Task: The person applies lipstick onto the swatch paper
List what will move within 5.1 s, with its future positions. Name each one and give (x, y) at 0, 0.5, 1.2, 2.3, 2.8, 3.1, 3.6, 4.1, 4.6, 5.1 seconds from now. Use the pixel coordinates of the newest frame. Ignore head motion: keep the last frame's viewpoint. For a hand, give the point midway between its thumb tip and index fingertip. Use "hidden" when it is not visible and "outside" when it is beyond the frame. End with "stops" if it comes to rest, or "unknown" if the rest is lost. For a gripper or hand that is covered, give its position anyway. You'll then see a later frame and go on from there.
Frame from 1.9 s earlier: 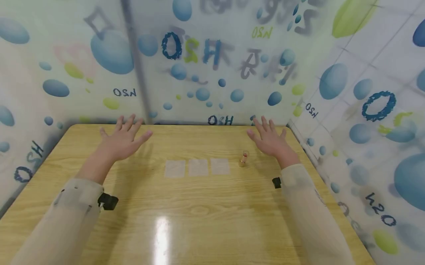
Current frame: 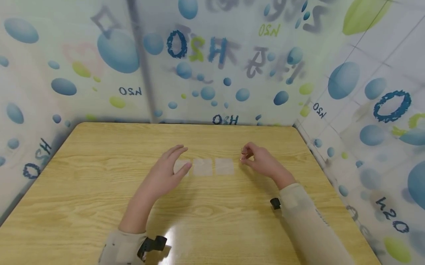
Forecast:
silver tube of red lipstick: (244, 158) (230, 154) (202, 161) (214, 167) (213, 170) (216, 167) (217, 163) (215, 162) stops
clear lipstick cap: hidden hidden (196, 161) (202, 167) (200, 169) (196, 167) (192, 163) (182, 161) (171, 159) (154, 156)
left hand: (186, 156) (196, 159) (197, 162) (205, 167) (204, 169) (198, 168) (191, 164) (182, 160) (174, 159) (158, 156)
right hand: (238, 158) (220, 156) (199, 162) (206, 172) (203, 173) (209, 169) (213, 167) (211, 165) stops

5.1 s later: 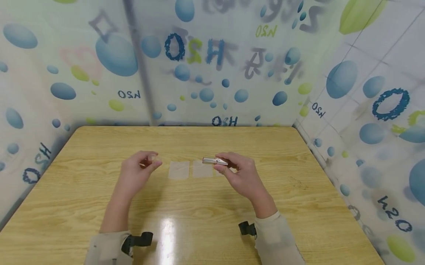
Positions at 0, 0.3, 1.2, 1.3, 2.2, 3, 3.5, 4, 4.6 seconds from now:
silver tube of red lipstick: (214, 161) (215, 161) (217, 160) (217, 160) (216, 160) (208, 158) (207, 157) (207, 158) (200, 160)
clear lipstick cap: (152, 158) (146, 159) (149, 168) stops
left hand: (157, 159) (151, 160) (152, 169) (151, 170) (155, 156) (202, 155) (201, 154) (200, 156) (196, 160)
right hand: (211, 164) (210, 164) (213, 164) (213, 163) (212, 163) (204, 161) (202, 160) (201, 161) (198, 166)

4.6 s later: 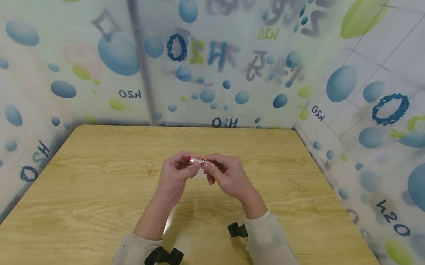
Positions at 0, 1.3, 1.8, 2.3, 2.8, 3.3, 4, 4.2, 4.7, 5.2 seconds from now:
silver tube of red lipstick: (201, 161) (202, 161) (214, 155) (221, 154) (226, 157) (230, 161) (228, 158) stops
left hand: (197, 160) (196, 159) (195, 150) (205, 159) (210, 166) (213, 165) stops
right hand: (199, 167) (200, 166) (211, 160) (218, 158) (222, 160) (225, 163) (223, 159) stops

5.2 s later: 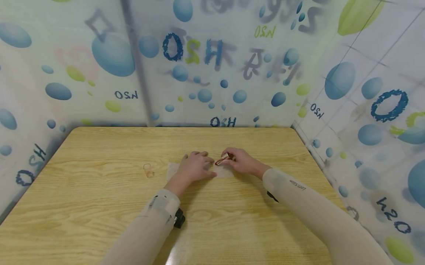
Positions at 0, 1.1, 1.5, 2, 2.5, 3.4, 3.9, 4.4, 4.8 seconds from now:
silver tube of red lipstick: (223, 159) (225, 160) (224, 159) (225, 160) (228, 164) (237, 171) (238, 160) (229, 152) (219, 151)
left hand: (212, 167) (212, 167) (212, 167) (212, 167) (212, 167) (212, 167) (209, 162) (195, 163) (191, 166)
right hand: (218, 160) (219, 161) (218, 160) (220, 162) (222, 165) (231, 172) (232, 161) (223, 152) (211, 152)

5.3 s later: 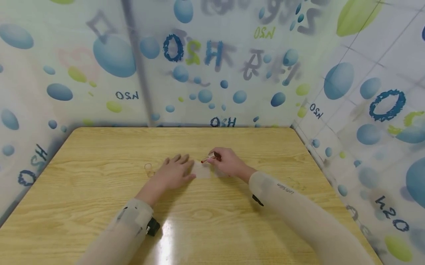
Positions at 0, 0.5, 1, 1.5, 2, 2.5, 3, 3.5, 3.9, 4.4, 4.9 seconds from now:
silver tube of red lipstick: (210, 158) (204, 159) (204, 159) (204, 160) (207, 162) (211, 166) (216, 170) (226, 164) (227, 161) (226, 162) (218, 162)
right hand: (203, 158) (197, 161) (197, 161) (198, 161) (201, 165) (205, 168) (210, 172) (219, 164) (220, 163) (219, 163) (211, 163)

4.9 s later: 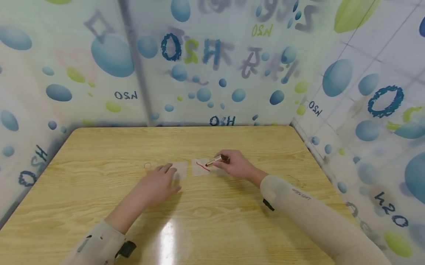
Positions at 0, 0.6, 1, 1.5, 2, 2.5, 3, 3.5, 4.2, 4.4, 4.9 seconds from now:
silver tube of red lipstick: (216, 160) (198, 159) (184, 158) (180, 159) (179, 159) (179, 161) (180, 161) (182, 163) (184, 165) (184, 165) (185, 168)
left hand: (174, 178) (169, 189) (170, 188) unknown
right hand: (209, 162) (191, 160) (178, 159) (174, 160) (172, 162) (172, 162) (173, 164) (175, 165) (177, 167) (177, 168) (178, 171)

